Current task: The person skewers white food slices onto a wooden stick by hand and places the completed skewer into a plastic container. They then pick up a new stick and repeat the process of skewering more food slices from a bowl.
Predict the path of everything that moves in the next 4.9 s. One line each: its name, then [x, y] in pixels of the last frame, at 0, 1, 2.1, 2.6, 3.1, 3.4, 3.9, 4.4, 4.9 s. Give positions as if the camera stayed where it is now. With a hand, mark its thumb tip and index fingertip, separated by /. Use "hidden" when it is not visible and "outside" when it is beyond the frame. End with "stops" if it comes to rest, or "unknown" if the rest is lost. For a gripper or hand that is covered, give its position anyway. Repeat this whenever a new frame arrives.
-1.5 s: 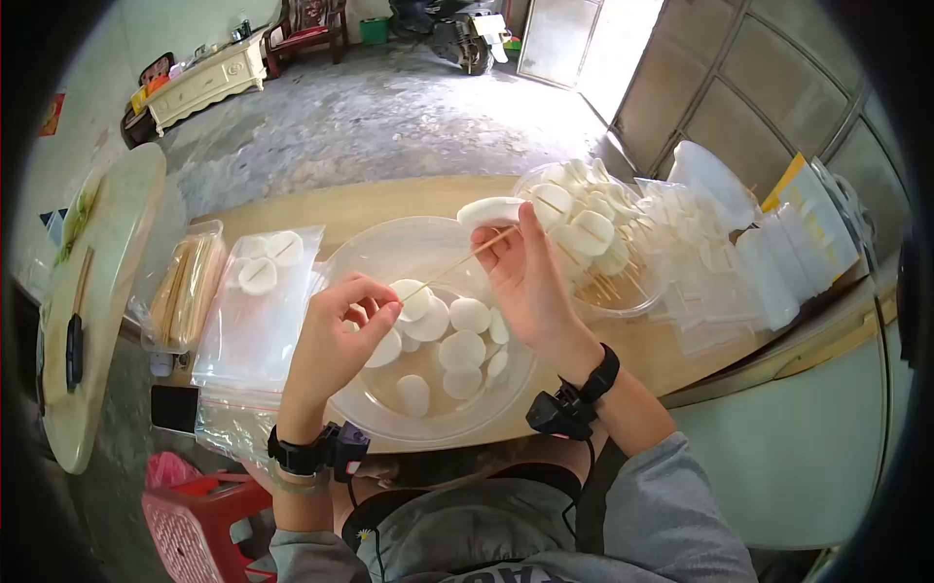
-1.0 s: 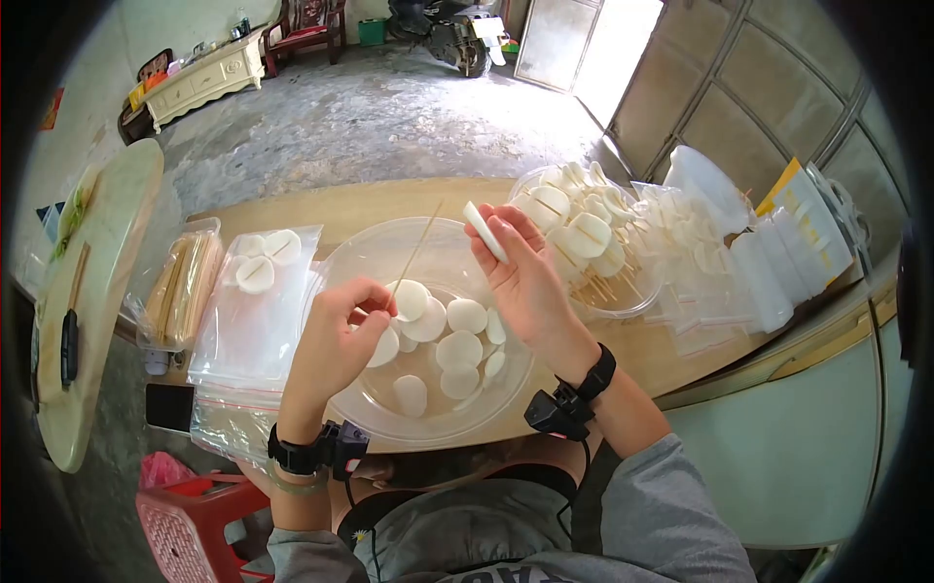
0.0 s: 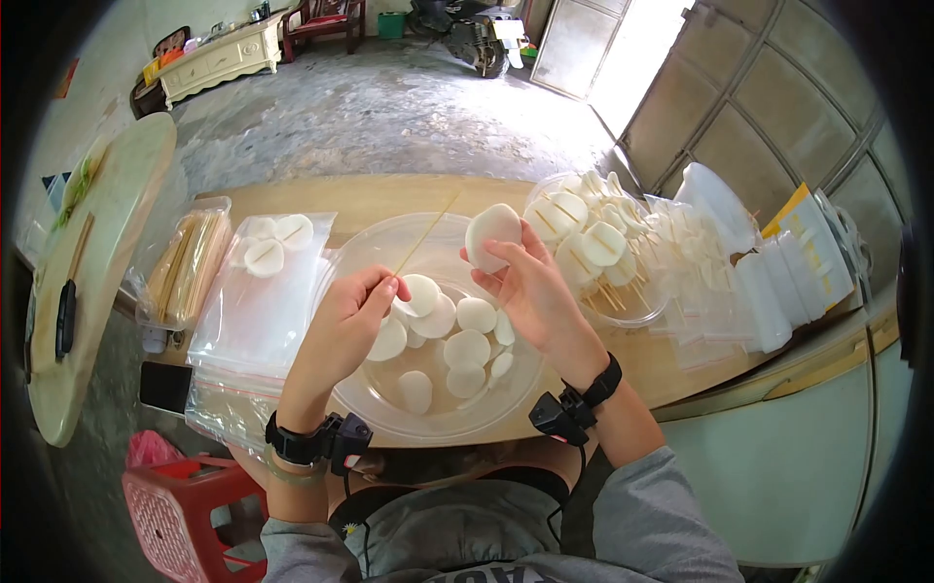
wooden skewer: [425, 236] [438, 254] [436, 260] [440, 262] [451, 252] [423, 237] [422, 241] [431, 248] [441, 253]
large white food slice: [492, 238] [505, 218] [509, 209] [499, 215] [504, 248] [503, 236] [494, 225] [516, 218] [522, 219]
left hand: [394, 281]/[404, 299] [391, 291]/[398, 305] [392, 289]/[398, 303] [389, 290]/[395, 307] [409, 287]/[412, 306] [385, 273]/[390, 296] [383, 276]/[390, 301] [387, 280]/[397, 298] [396, 286]/[407, 277]
right hand: [495, 237]/[494, 218] [511, 226]/[509, 208] [512, 224]/[509, 204] [509, 230]/[498, 211] [474, 256]/[477, 245] [476, 250]/[473, 243] [482, 249]/[477, 245] [514, 224]/[501, 219] [520, 221]/[513, 217]

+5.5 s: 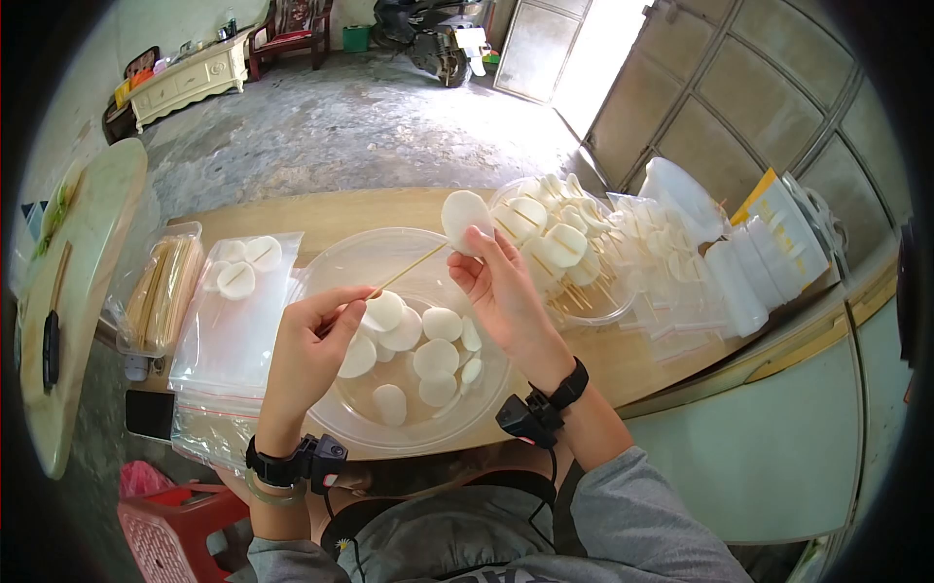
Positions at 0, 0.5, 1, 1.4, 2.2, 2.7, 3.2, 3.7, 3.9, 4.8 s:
large white food slice: [467, 222] [463, 226] [457, 228] [446, 234] [444, 235] [431, 243] [424, 244] [428, 247] [425, 254] [387, 288]
left hand: [361, 303]/[374, 293] [360, 304]/[372, 293] [361, 306]/[375, 298] [362, 306]/[375, 304] [358, 305]/[372, 298] [360, 307]/[375, 307] [362, 311]/[375, 314] [363, 312]/[367, 316] [365, 320]/[365, 326] [362, 321]/[363, 331]
right hand: [475, 230]/[463, 224] [473, 232]/[457, 228] [463, 239]/[445, 234] [450, 245]/[432, 244] [446, 245]/[429, 258] [435, 256]/[424, 269] [435, 258]/[435, 278] [438, 257]/[430, 280] [431, 264]/[426, 289] [399, 299]/[397, 317]

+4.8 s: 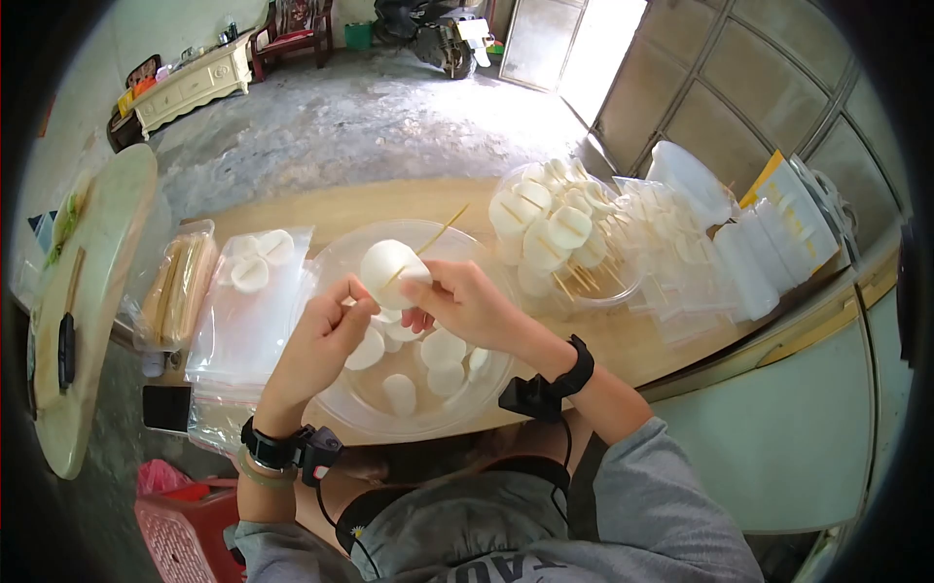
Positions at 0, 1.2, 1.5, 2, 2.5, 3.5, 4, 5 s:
large white food slice: [394, 273] [384, 273] [390, 280] [395, 284] [395, 284] [399, 290] [398, 291] [403, 285]
round white food slice: [445, 379] [444, 240] [479, 214] [484, 214] [482, 217] [469, 229] [471, 232] [438, 246]
right hand: [406, 283]/[405, 301] [442, 244]/[436, 239] [490, 213]/[479, 214] [495, 211]/[487, 222] [488, 214]/[477, 222] [470, 228]/[481, 231] [478, 229]/[485, 227] [456, 239]/[461, 242]

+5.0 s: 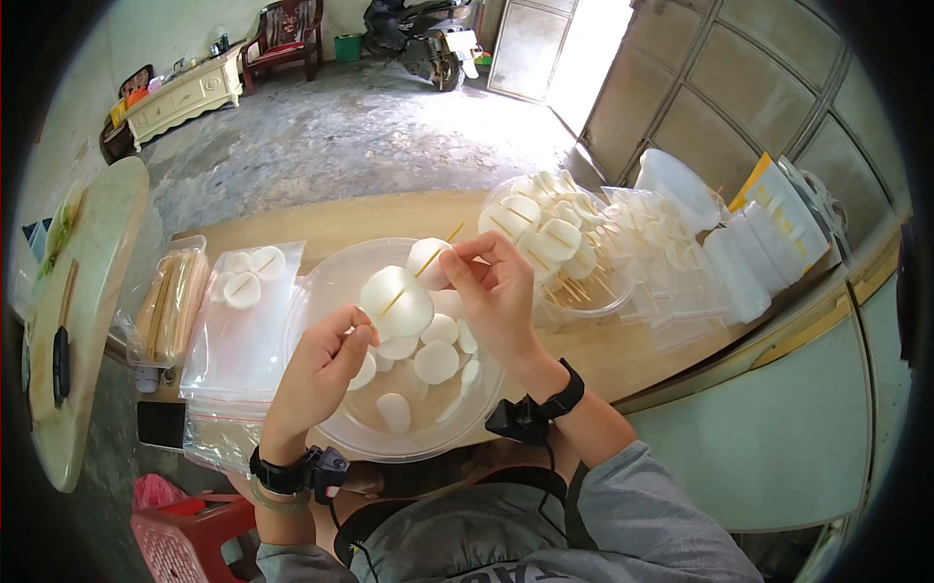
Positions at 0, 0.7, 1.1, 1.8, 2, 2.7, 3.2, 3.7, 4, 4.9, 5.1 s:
wooden skewer: [413, 280] [413, 280] [419, 280] [381, 250] [380, 250] [441, 248] [566, 202] hidden hidden hidden hidden
large white food slice: [395, 302] [394, 301] [399, 303] [366, 283] [372, 285] [446, 277] [573, 207] hidden hidden hidden hidden
round white food slice: [429, 262] [431, 260] [437, 260] [398, 231] [398, 228] [447, 213] [546, 189] hidden hidden hidden hidden
left hand: [371, 330]/[371, 346] [372, 332]/[373, 345] [378, 334]/[377, 347] [349, 320]/[348, 334] [358, 323]/[355, 336] [392, 354]/[380, 327] [394, 351]/[383, 311] [371, 333]/[362, 304] [211, 320]/[205, 303] [148, 336]/[145, 335] [146, 314]/[140, 308]
right hand: [447, 255]/[452, 258] [448, 252]/[454, 253] [456, 250]/[461, 251] [400, 323]/[390, 314] [407, 315]/[398, 310] [477, 288]/[480, 299] [605, 197]/[603, 210] [488, 283]/[488, 266] [428, 406]/[406, 390] [437, 403]/[421, 391] [436, 394]/[427, 383]

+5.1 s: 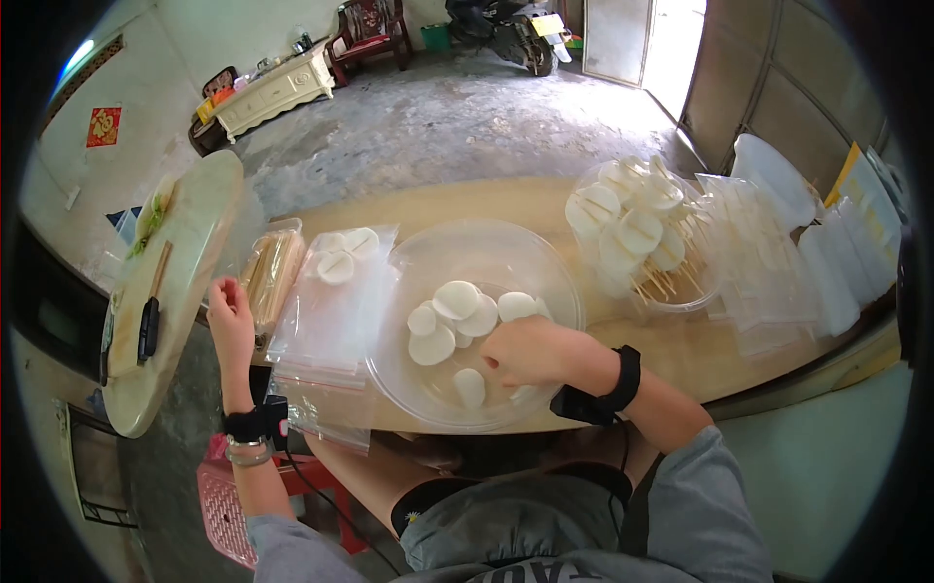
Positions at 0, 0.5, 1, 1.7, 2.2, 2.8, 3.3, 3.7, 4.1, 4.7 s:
wooden skewer: [241, 262] [449, 220] [464, 246] [459, 252] [455, 256] [456, 266] [459, 276] stops
thin oval white food slice: [468, 386] [468, 386] [468, 386] hidden hidden [510, 231] [516, 227] [512, 230] stops
left hand: [238, 287]/[233, 281] [421, 267]/[421, 235] [427, 290]/[445, 290] [418, 304]/[428, 302] [416, 305]/[426, 304] [405, 314]/[413, 322] [410, 312]/[420, 311] stops
right hand: [511, 377]/[504, 365] [515, 367]/[498, 345] [494, 388]/[452, 386] [478, 407]/[496, 402] [489, 412]/[485, 408] [519, 233]/[509, 224] [526, 230]/[516, 230] [519, 234]/[511, 232] [513, 241]/[505, 241] [509, 250]/[500, 250]

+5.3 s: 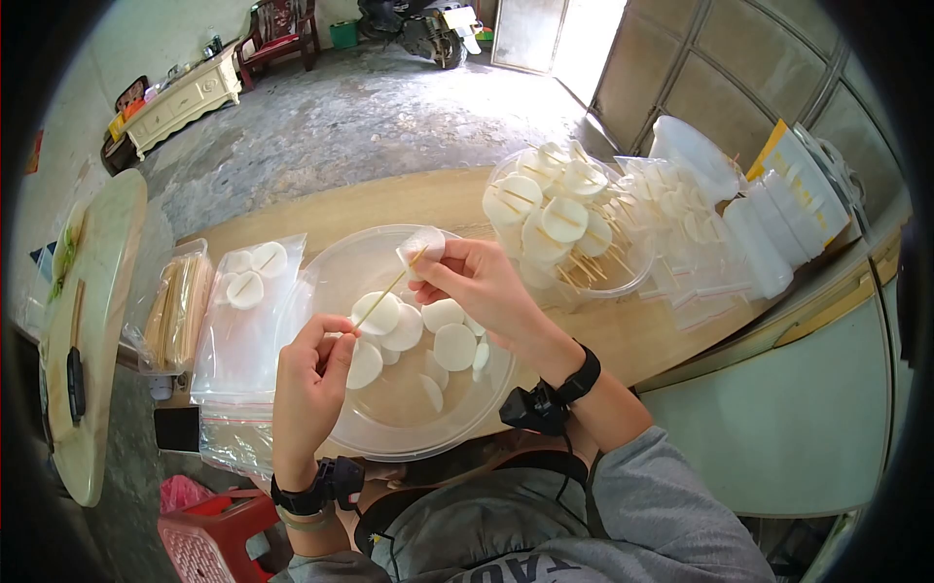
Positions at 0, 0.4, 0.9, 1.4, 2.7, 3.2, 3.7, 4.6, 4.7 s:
wooden skewer: [388, 290] [385, 295] [389, 293] [405, 295] hidden [370, 272] [382, 285] stops
thin oval white food slice: [422, 249] [417, 252] [392, 287] [384, 318] hidden [343, 314] [353, 317] stops
left hand: [349, 335]/[351, 335] [350, 337]/[351, 336] [354, 339]/[356, 339] [367, 348]/[366, 351] unknown
right hand: [417, 259]/[405, 261] [416, 265]/[409, 273] [395, 300]/[405, 311] [388, 332]/[397, 334] [446, 383]/[435, 375] [421, 256]/[410, 257] [450, 228]/[444, 224] [441, 244]/[431, 239] [433, 251]/[419, 247]

